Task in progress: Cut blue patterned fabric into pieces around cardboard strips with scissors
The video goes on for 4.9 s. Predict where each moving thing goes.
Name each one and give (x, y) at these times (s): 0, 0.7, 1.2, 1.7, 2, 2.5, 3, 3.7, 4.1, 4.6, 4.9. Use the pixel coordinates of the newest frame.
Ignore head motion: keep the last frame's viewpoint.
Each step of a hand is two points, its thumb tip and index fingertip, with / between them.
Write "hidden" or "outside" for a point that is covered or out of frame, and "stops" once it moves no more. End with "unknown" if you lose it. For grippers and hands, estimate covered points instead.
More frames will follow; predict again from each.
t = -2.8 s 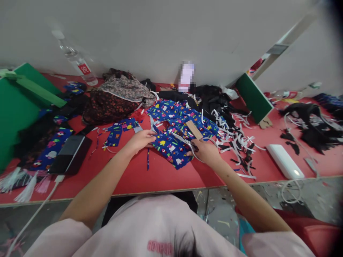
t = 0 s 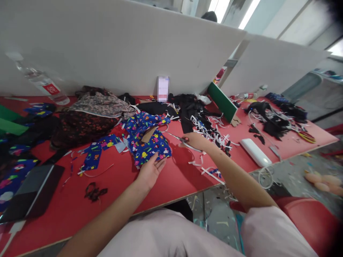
large white-handled scissors: (183, 141) (188, 173) (184, 169) (183, 170) (183, 170) (183, 170) (183, 170) (181, 168) (181, 167) (180, 165) (180, 164)
left hand: (158, 154)/(159, 154) (171, 156)/(173, 160) (172, 155)/(174, 160) (172, 156)/(174, 160) (172, 156)/(175, 161) (173, 157)/(175, 161) (170, 152)/(175, 160) (171, 154)/(175, 161) stops
right hand: (180, 145)/(183, 145) (193, 162)/(185, 180) (187, 159)/(183, 179) (187, 162)/(181, 180) (187, 162)/(180, 178) (186, 162)/(185, 184) (186, 163)/(185, 185) (185, 161)/(182, 181) (185, 161)/(183, 182) (183, 158)/(183, 180) (183, 158)/(182, 180)

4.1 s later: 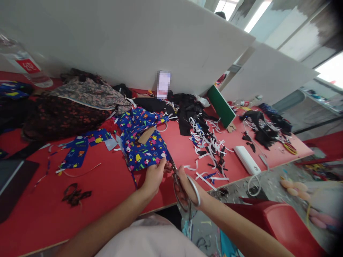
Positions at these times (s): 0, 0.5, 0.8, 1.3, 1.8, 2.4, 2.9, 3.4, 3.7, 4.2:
large white-handled scissors: (176, 172) (175, 170) (175, 169) (175, 166) (174, 166) (174, 165) (174, 164) (173, 162) stops
right hand: (181, 165)/(177, 188) (180, 163)/(177, 186) (180, 162)/(176, 186) (179, 160)/(174, 181) (179, 160)/(174, 181) (179, 158)/(173, 178) (178, 157)/(174, 177) (176, 154)/(169, 173) (176, 154)/(172, 173) (176, 154)/(172, 171)

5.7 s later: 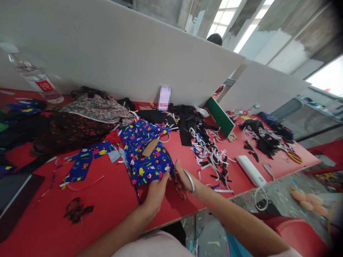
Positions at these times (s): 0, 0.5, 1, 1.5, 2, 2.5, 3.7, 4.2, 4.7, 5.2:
large white-handled scissors: (175, 168) (174, 168) (173, 165) (174, 164) (174, 164) (191, 166) (179, 169) stops
brown cardboard strip: (151, 148) (151, 148) (151, 148) (151, 148) (151, 148) (151, 148) (146, 153) (152, 149) (124, 166) (123, 167)
left hand: (168, 173)/(170, 179) (168, 173)/(171, 179) (168, 173)/(170, 179) (168, 173)/(170, 178) (168, 173)/(170, 179) (169, 172)/(170, 178) (124, 165)/(127, 165) (122, 161)/(127, 159) (118, 162)/(131, 159) (119, 162)/(129, 161)
right hand: (178, 160)/(173, 179) (177, 161)/(175, 178) (179, 157)/(173, 177) (178, 157)/(173, 177) (175, 156)/(174, 174) (185, 161)/(185, 171) (155, 154)/(153, 148) (154, 156)/(158, 151) (126, 174)/(132, 168) (123, 176)/(130, 169)

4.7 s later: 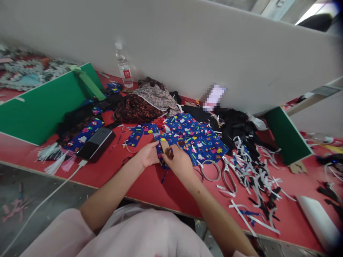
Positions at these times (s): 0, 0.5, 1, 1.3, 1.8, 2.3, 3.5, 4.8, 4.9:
brown cardboard strip: (166, 147) (164, 148) (164, 149) (164, 155) (164, 153) (164, 152) (163, 151) (164, 153) (165, 154)
left hand: (161, 143)/(170, 144) (162, 143)/(169, 145) (165, 148)/(165, 145) (164, 148)/(165, 143) (161, 144)/(168, 147) (165, 148)/(167, 145) (164, 149)/(166, 143) (167, 152)/(169, 147) (167, 152)/(169, 146)
right hand: (165, 155)/(170, 152) (162, 155)/(168, 152) (163, 159)/(166, 153) (170, 161)/(166, 156) (165, 166)/(165, 157) (165, 165)/(165, 158) (203, 150)/(199, 147) (168, 138)/(168, 137) (166, 153)/(167, 148)

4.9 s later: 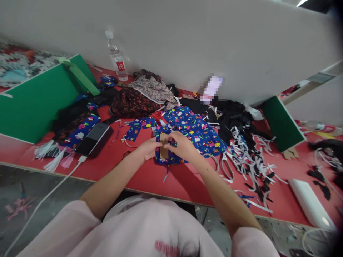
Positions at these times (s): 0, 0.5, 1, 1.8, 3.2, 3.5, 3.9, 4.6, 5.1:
large white-handled scissors: (225, 158) (225, 158) (225, 158) (226, 158) hidden (238, 164) (209, 157) (190, 170) (189, 168)
brown cardboard strip: (164, 146) (163, 146) (164, 144) (162, 144) (166, 137) stops
left hand: (166, 145)/(168, 139) (167, 143)/(168, 138) (168, 144)/(168, 137) (165, 145)/(166, 139) (169, 138)/(171, 133) stops
right hand: (165, 146)/(166, 141) (165, 159)/(165, 147) (165, 157)/(165, 145) (215, 157)/(217, 156) unknown

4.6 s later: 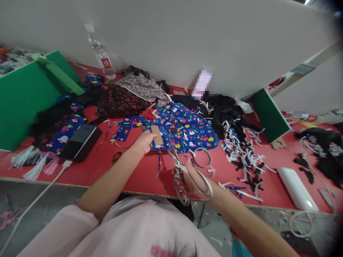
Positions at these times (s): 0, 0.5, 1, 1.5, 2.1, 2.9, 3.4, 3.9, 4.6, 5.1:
right hand: (188, 157)/(175, 176) (186, 156)/(172, 172) (188, 156)/(174, 172) (188, 155)/(173, 171) (187, 155)/(172, 171) (187, 154)/(171, 170) (187, 154)/(171, 170) (187, 155)/(172, 170) stops

